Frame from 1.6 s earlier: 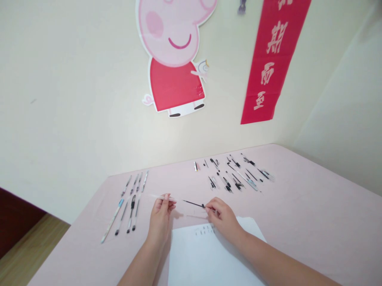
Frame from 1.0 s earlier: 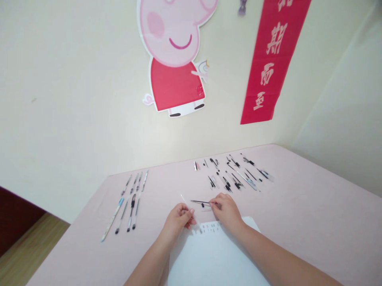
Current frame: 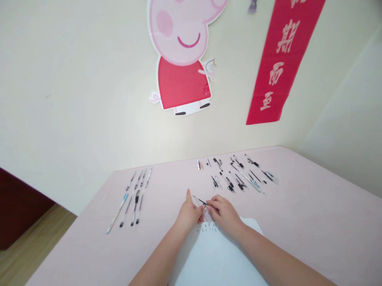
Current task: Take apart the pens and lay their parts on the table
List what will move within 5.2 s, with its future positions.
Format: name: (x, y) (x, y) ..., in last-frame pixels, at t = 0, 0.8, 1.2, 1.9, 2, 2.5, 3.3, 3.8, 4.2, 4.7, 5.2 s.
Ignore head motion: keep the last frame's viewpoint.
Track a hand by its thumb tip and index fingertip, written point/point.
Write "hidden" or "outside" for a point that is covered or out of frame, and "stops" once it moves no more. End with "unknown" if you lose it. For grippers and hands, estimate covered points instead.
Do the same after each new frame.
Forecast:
black ink refill: (202, 202) (200, 202) (202, 201) (199, 197) (198, 197) (200, 186) (202, 178) (203, 177) (204, 179) stops
clear pen barrel: (202, 207) (201, 205) (202, 205) hidden hidden hidden hidden hidden hidden (207, 182) (207, 182)
left hand: (205, 207)/(189, 191) (202, 217)/(206, 216) (200, 217)/(203, 216) (193, 212)/(193, 213) (192, 211)/(193, 213) (198, 216)/(199, 218) stops
right hand: (209, 207)/(204, 204) (208, 214)/(202, 206) (208, 216)/(201, 204) (199, 210)/(197, 198) (200, 209)/(198, 199) (202, 194)/(200, 187) (204, 184)/(202, 183) (201, 184)/(203, 180) (198, 186)/(203, 179) (211, 221)/(206, 215) (212, 222)/(211, 226)

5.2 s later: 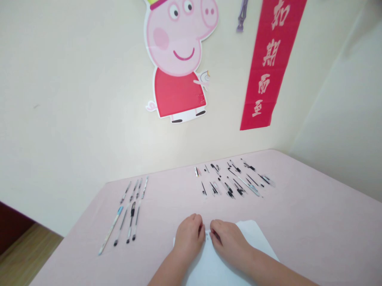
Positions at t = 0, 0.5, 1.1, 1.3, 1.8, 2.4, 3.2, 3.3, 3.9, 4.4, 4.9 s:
clear pen with black end: (137, 223) (137, 223) (137, 223) (137, 223) (148, 214) (160, 203) (197, 251) (197, 250) (202, 231) (202, 233) (203, 234)
left hand: (200, 226)/(201, 230) (200, 226)/(201, 230) (201, 227)/(202, 231) (195, 219)/(196, 222) (147, 203)/(146, 200) (160, 204)/(163, 199) (204, 224)/(208, 224) (206, 225)/(210, 228) (205, 232)/(207, 233) (205, 232)/(205, 237) (205, 231)/(207, 238)
right hand: (214, 232)/(214, 236) (214, 232)/(214, 237) (214, 233)/(214, 237) (215, 233)/(213, 236) (216, 233)/(214, 237) (216, 233)/(213, 237) (215, 225)/(214, 230) (213, 223)/(212, 225) (210, 225)/(211, 223) (211, 229)/(208, 229) (210, 229)/(209, 230)

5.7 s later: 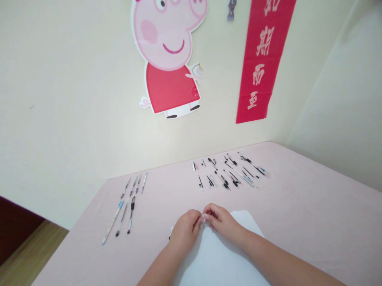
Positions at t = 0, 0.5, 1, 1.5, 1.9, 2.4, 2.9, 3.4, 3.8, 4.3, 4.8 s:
clear pen with black end: (197, 222) (195, 218) (192, 216) (186, 227) (190, 216) (192, 207) stops
left hand: (201, 218)/(203, 224) (200, 219)/(201, 217) (196, 215)/(197, 214) (192, 203)/(193, 205) (184, 201)/(183, 202) (194, 205)/(196, 205) stops
right hand: (205, 216)/(205, 219) (208, 212)/(206, 213) (213, 208)/(211, 207) (212, 211)/(206, 205) (199, 236)/(200, 237) (205, 214)/(208, 223) (207, 207)/(207, 219) (207, 208)/(209, 218) (206, 211)/(208, 215) stops

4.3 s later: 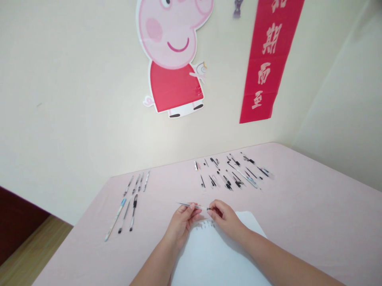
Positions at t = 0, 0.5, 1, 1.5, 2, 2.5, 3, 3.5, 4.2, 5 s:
right hand: (208, 211)/(211, 214) (208, 211)/(210, 213) (209, 211)/(211, 213) (209, 210)/(211, 215) (210, 209)/(211, 215) (211, 211)/(210, 210) (215, 206)/(213, 205) (217, 206)/(214, 206) (211, 211)/(207, 206) (207, 213)/(208, 213)

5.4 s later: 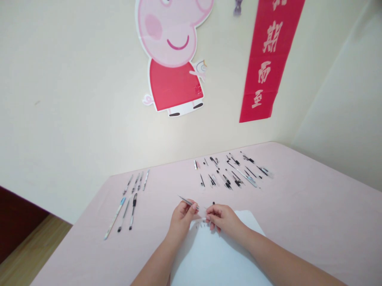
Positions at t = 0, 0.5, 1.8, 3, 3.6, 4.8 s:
clear pen with black end: (193, 205) (193, 205) (194, 215) (199, 211) (203, 210) (198, 206)
black ink refill: hidden hidden (206, 201) (205, 207) (201, 204) (197, 203)
left hand: (199, 205)/(196, 206) (194, 202)/(194, 204) (196, 208)/(195, 202) (198, 213)/(200, 205) (197, 216)/(198, 212) (194, 215)/(196, 215)
right hand: (206, 217)/(205, 217) (207, 214)/(205, 215) (220, 203)/(218, 205) (212, 212)/(206, 210) (206, 209)/(202, 211) (202, 209)/(199, 211)

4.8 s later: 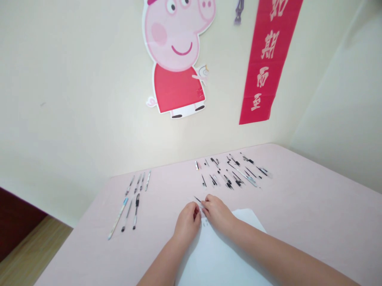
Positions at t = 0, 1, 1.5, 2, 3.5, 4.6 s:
clear pen with black end: (201, 205) hidden hidden hidden (191, 165) (191, 165)
black ink refill: (200, 202) hidden hidden hidden (189, 166) (189, 166)
right hand: (205, 209)/(202, 210) (189, 175)/(190, 175) (187, 171)/(190, 167) (189, 169)/(192, 170) (190, 173)/(191, 169) (192, 171)/(192, 172)

